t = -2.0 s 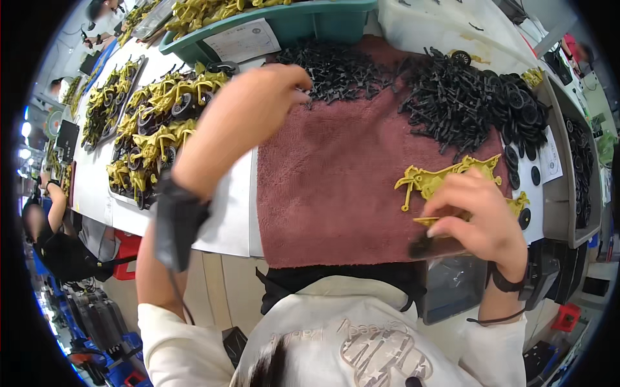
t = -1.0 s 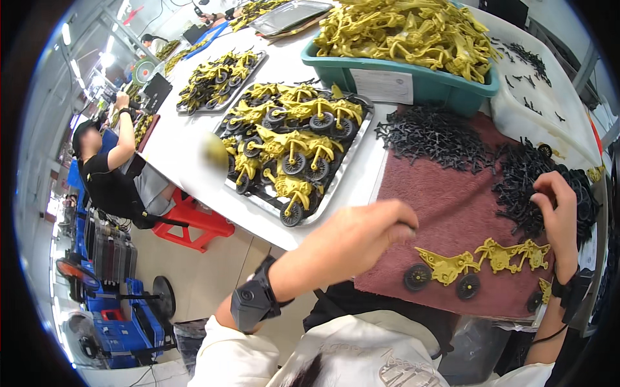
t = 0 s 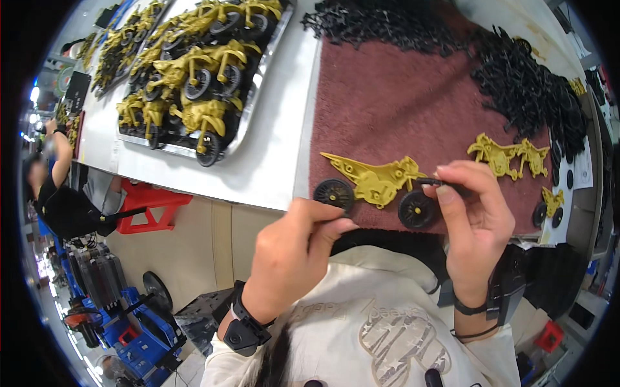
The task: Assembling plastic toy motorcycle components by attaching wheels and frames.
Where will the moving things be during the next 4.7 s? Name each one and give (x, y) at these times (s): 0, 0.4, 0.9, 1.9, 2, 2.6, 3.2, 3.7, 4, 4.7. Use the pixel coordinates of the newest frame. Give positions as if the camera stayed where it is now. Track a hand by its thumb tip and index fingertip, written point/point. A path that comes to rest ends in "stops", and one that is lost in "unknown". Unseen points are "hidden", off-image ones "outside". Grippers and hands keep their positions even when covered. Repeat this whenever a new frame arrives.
yellow motorcycle frame half: (496, 157) (496, 157) (496, 157) (489, 156) (490, 160) (387, 180) (383, 184) (382, 184) (387, 186) (390, 179)
black toy handlebar: (434, 182) (479, 177) (437, 141) (403, 149) (403, 149) (403, 149) (410, 151) (407, 151) (409, 155) (409, 146)
small black toy kickstand: (384, 212) (383, 235) (382, 228) (379, 214) (379, 214) (382, 218) (384, 222) hidden hidden hidden
left hand: (350, 225)/(336, 216) (380, 236)/(367, 234) (376, 220)/(368, 228) (377, 231)/(359, 235) (373, 236)/(357, 238) (344, 201)/(357, 148) (346, 208)/(353, 159) (350, 208)/(348, 160) (357, 213)/(350, 166) (352, 198)/(366, 155)
right hand: (442, 191)/(442, 169) (466, 189)/(470, 165) (438, 156)/(438, 132) (480, 173)/(479, 133) (484, 177)/(482, 141) (415, 218)/(414, 174) (421, 197)/(423, 173) (418, 193)/(423, 160) (416, 202)/(437, 138) (422, 191)/(430, 165)

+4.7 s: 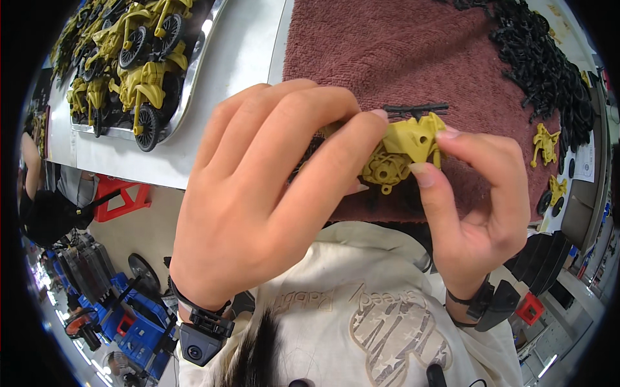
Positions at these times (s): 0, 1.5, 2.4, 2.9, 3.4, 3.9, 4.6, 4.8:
yellow motorcycle frame half with two black wheels: (385, 161) (378, 166) (378, 175) (372, 208) (418, 166) (405, 165) (315, 174) (65, 86)
yellow motorcycle frame half: (390, 153) (385, 161) (380, 192) (374, 222) (425, 182) (417, 177) (304, 192) (55, 93)
black toy handlebar: (416, 108) (418, 123) (450, 170) (469, 226) (493, 137) (485, 165) (400, 154) hidden
small black toy kickstand: hidden hidden hidden hidden (388, 220) (357, 191) hidden hidden
left hand: (337, 178)/(360, 119) (322, 176)/(365, 129) (339, 217)/(313, 141) (390, 277)/(318, 169) (361, 256)/(322, 111) (366, 228)/(350, 167) (291, 241)/(276, 139) unknown
right hand: (430, 169)/(447, 138) (410, 183)/(430, 153) (408, 227)/(456, 107) (404, 278)/(447, 186) (487, 204)/(456, 129) (446, 229)/(470, 145) (351, 244)/(380, 143) (450, 197)/(472, 110)

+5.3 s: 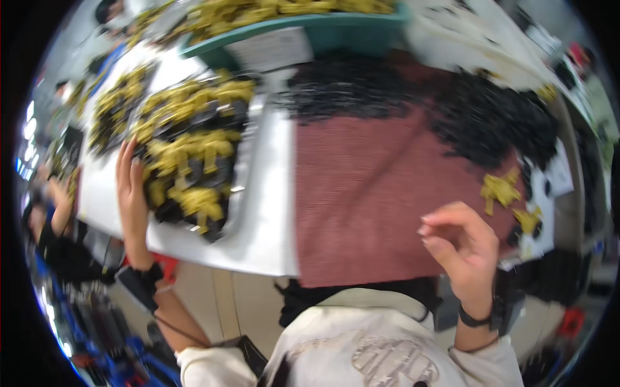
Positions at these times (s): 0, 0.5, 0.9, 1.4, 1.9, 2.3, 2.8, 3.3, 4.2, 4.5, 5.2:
yellow motorcycle frame half with two black wheels: (526, 223) (527, 228) (515, 201) (423, 216) (423, 216) (423, 216) (423, 216) (423, 216) (386, 238) (377, 238) (377, 238)
yellow motorcycle frame half: (501, 189) (501, 189) (501, 189) (501, 189) (501, 189) (501, 189) (501, 189) (501, 189) (501, 189) (501, 189) (482, 243)
black toy handlebar: hidden hidden hidden (513, 164) (497, 177) (471, 195) (444, 233) (436, 240) (387, 247) (387, 241) (405, 242)
small black toy kickstand: hidden hidden hidden (373, 110) (401, 243) (405, 248) (371, 282) hidden hidden hidden (392, 284)
left hand: (134, 161)/(134, 142) (130, 162)/(130, 143) (309, 112)/(306, 99) (363, 114)/(364, 102) (396, 247)/(395, 237) (398, 254)/(398, 244) (377, 288)/(367, 284) (383, 271)/(370, 282) (389, 267)/(381, 277) (383, 269)/(371, 277) (387, 291)/(370, 230)
right hand: (426, 242)/(428, 222) (520, 239)/(529, 217) (513, 212)/(511, 192) (497, 174)/(495, 157) (489, 170)/(495, 162) (463, 188)/(451, 170) (452, 232)/(439, 214) (450, 215)/(449, 206) (408, 223)/(419, 200) (415, 212)/(418, 185) (526, 224)/(526, 210)

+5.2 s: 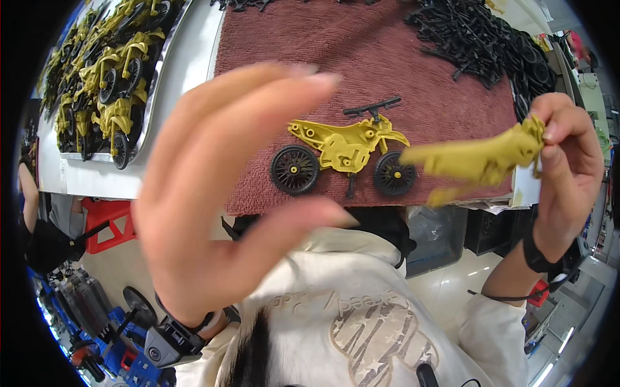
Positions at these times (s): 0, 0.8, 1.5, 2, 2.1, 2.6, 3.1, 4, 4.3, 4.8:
yellow motorcycle frame half with two black wheels: (344, 149) (327, 144) (332, 139) (315, 147) (315, 150) (319, 171) (317, 141) (331, 156) (342, 175) (343, 142)
yellow motorcycle frame half: (480, 161) (352, 152) (351, 153) (332, 191) (329, 194) (327, 203) (330, 171) (329, 187) (337, 200) (349, 168)
black toy handlebar: (372, 107) (368, 104) (373, 109) (406, 144) (404, 156) (406, 186) (399, 150) (399, 177) (393, 213) (429, 118)
small black toy kickstand: (350, 186) (345, 182) (344, 185) hidden hidden hidden hidden hidden (360, 159) (343, 164)
left hand: (343, 202)/(308, 81) (294, 179)/(315, 117) (304, 183)/(304, 124) (341, 212)/(295, 155) (340, 216)/(294, 148) (331, 245)/(295, 167) (329, 184)/(299, 130) (305, 219)/(276, 141) (329, 228)/(295, 154) (349, 202)/(305, 126)
right hand: (540, 145)/(539, 127) (393, 162)/(397, 114) (376, 170)/(397, 127) (382, 242)/(397, 132) (376, 259)/(392, 144) (368, 263)/(380, 169) (360, 218)/(373, 135) (375, 268)/(371, 138) (369, 268)/(381, 155) (421, 177)/(389, 115)

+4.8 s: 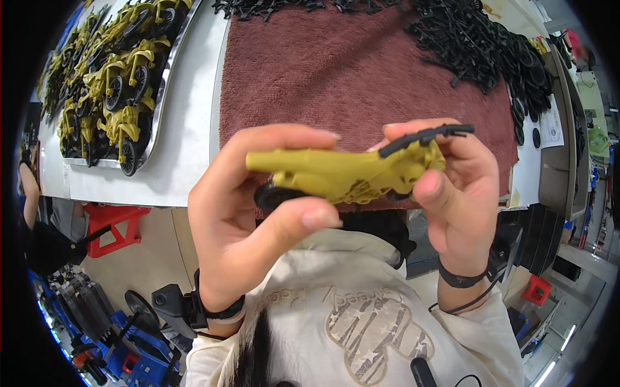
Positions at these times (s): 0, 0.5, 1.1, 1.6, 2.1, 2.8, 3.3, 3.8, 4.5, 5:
yellow motorcycle frame half with two black wheels: (349, 169) (396, 148) (380, 202) (388, 247) (391, 216) (403, 284) (410, 265) (368, 207) (71, 114) hidden
yellow motorcycle frame half: (351, 180) (405, 158) (381, 220) (389, 257) (392, 225) (403, 288) (410, 270) (373, 211) (71, 122) hidden
black toy handlebar: (426, 135) hidden hidden hidden (337, 242) hidden hidden hidden hidden hidden
small black toy kickstand: (346, 180) (334, 185) (319, 222) (322, 265) (326, 218) hidden hidden hidden hidden hidden
left hand: (353, 217)/(308, 140) (342, 214)/(315, 152) (348, 233)/(327, 187) (316, 259)/(340, 227) (342, 280)/(306, 190) (351, 272)/(351, 281) (359, 264)/(355, 277) (294, 242)/(278, 142) unknown
right hand: (418, 190)/(388, 127) (389, 203)/(380, 130) (351, 248)/(353, 173) (344, 265)/(358, 214) (350, 237)/(357, 182) (347, 284)/(363, 243) (352, 278)/(373, 233) (358, 263)/(378, 120) (352, 229)/(363, 123) (443, 132)/(453, 101)

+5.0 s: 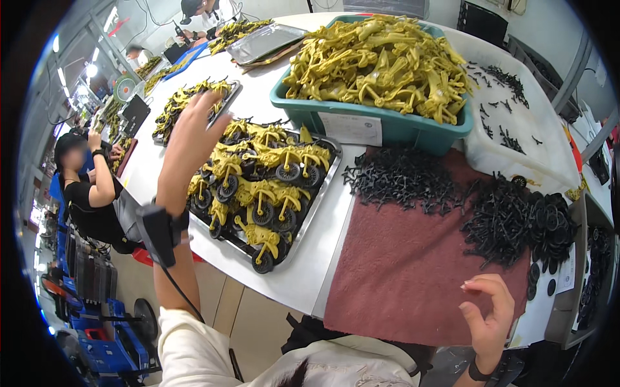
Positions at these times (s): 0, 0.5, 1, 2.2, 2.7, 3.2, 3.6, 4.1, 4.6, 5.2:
yellow motorcycle frame half: hidden (331, 52) (425, 228) (380, 245) (373, 296) (371, 302) stops
yellow motorcycle frame half: hidden (329, 53) (446, 227) (399, 301) (397, 258) (378, 265) stops
yellow motorcycle body shell: hidden hidden hidden hidden hidden (365, 56) (330, 42) (414, 261) (392, 358) (353, 353)
left hand: (230, 115)/(220, 95) (342, 60)/(320, 45) (429, 233)/(438, 217) (353, 253)/(366, 238) (340, 274)/(359, 278) (389, 66)/(369, 36) (328, 32)/(331, 26) (419, 304)/(413, 232) (416, 326)/(416, 295) (328, 332)/(333, 328)
right hand: (457, 305)/(471, 286) (495, 296)/(498, 292) (446, 339)/(481, 280) (415, 307)/(418, 301) (417, 268)/(416, 254) (447, 288)/(449, 276) (492, 276)/(489, 268) (422, 328)/(454, 271) (408, 311)/(422, 306) (362, 367)/(355, 354)

